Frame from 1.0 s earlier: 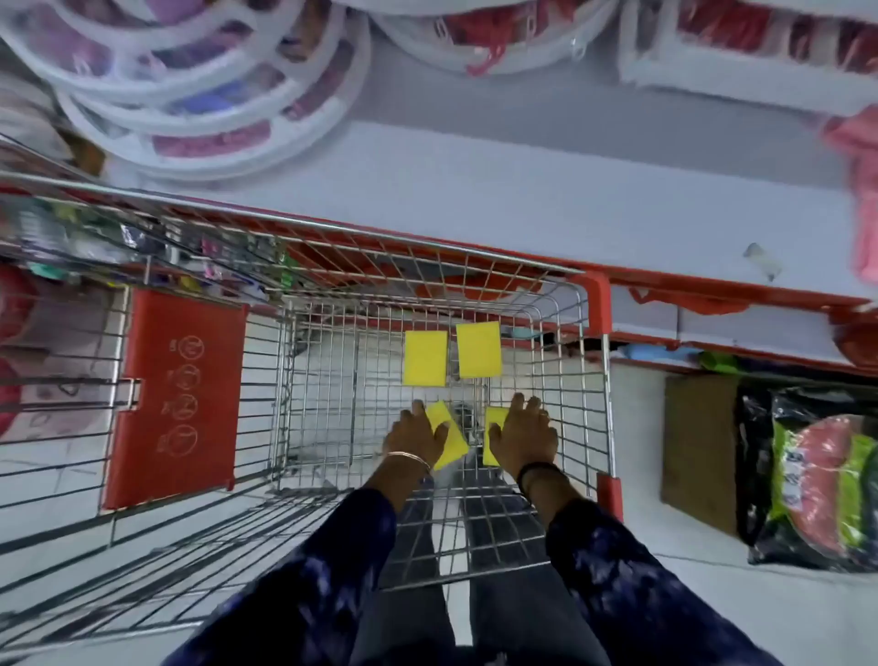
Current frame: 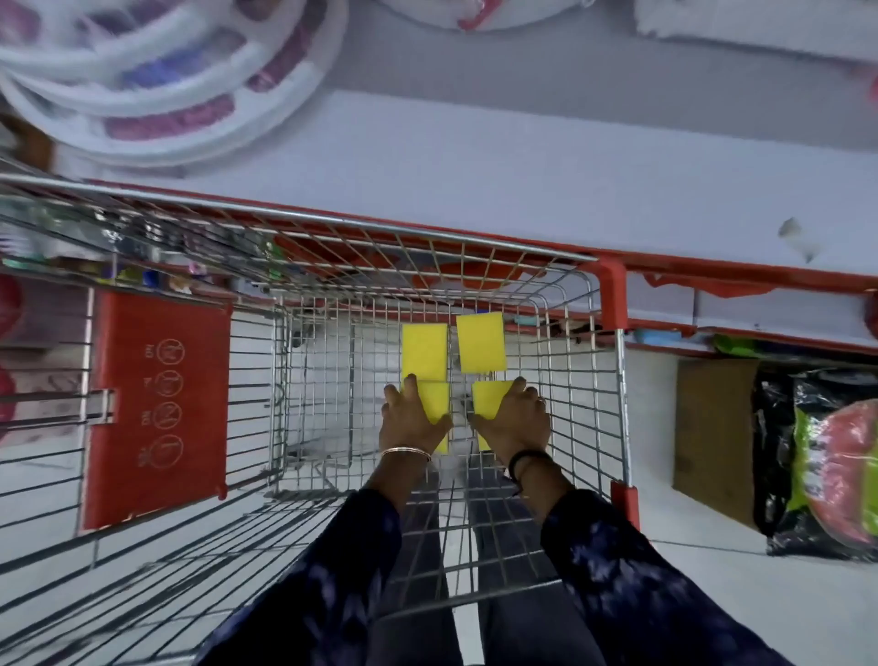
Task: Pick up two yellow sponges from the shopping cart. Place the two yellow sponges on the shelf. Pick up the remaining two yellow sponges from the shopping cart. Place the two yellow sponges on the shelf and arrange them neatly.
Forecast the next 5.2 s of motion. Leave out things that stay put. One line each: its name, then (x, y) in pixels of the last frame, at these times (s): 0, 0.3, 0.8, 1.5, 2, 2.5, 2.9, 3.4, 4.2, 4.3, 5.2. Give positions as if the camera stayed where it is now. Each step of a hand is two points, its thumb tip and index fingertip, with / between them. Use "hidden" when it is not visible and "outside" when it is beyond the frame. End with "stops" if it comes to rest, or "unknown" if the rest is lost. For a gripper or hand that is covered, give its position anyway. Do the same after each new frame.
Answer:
yellow sponge: (431, 415) (426, 388) (511, 231) hidden outside outside stops
yellow sponge: (494, 412) (501, 384) (687, 212) hidden outside outside stops
yellow sponge: (424, 352) (424, 352) (424, 352) (424, 352) (424, 352) (424, 352) (424, 352) (427, 352) (415, 337) (410, 335) outside
yellow sponge: (481, 342) (481, 342) (481, 342) (481, 342) (481, 342) (481, 342) (481, 342) (477, 341) (487, 332) (496, 323) hidden
left hand: (450, 421)/(411, 379) (448, 392)/(390, 339) (606, 207)/(459, 72) unknown
right hand: (471, 419)/(521, 384) (473, 395)/(539, 350) (657, 182)/(829, 73) unknown

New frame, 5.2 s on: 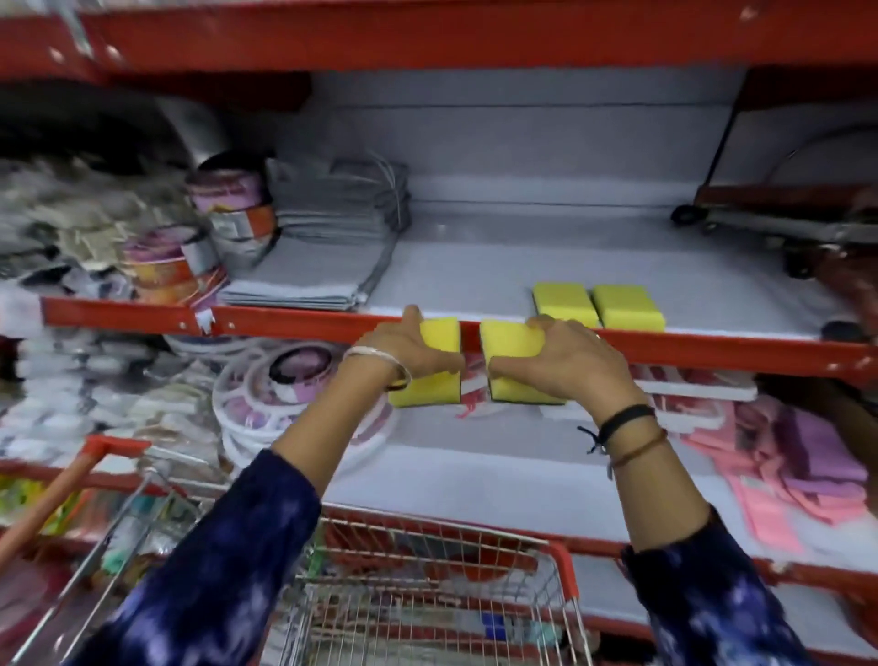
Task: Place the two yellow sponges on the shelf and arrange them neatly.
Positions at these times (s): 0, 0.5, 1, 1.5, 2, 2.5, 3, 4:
yellow sponge: (429, 363) (444, 289) (446, 302) (450, 303) (452, 304) (457, 305) (448, 303) (448, 303)
yellow sponge: (519, 363) (512, 287) (500, 303) (503, 305) (496, 306) (505, 305) stops
left hand: (462, 360)/(416, 321) (474, 286)/(437, 259) (474, 303)/(444, 293) (459, 302)/(458, 278) (463, 310)/(460, 285) (477, 287)/(476, 280) (569, 314)/(559, 290) (559, 321)/(550, 303)
right hand: (483, 359)/(524, 319) (480, 280)/(522, 266) (472, 290)/(515, 279) (496, 304)/(499, 284) (490, 312)/(497, 291) (544, 285)/(541, 269) (628, 310)/(610, 294) (620, 321)/(597, 305)

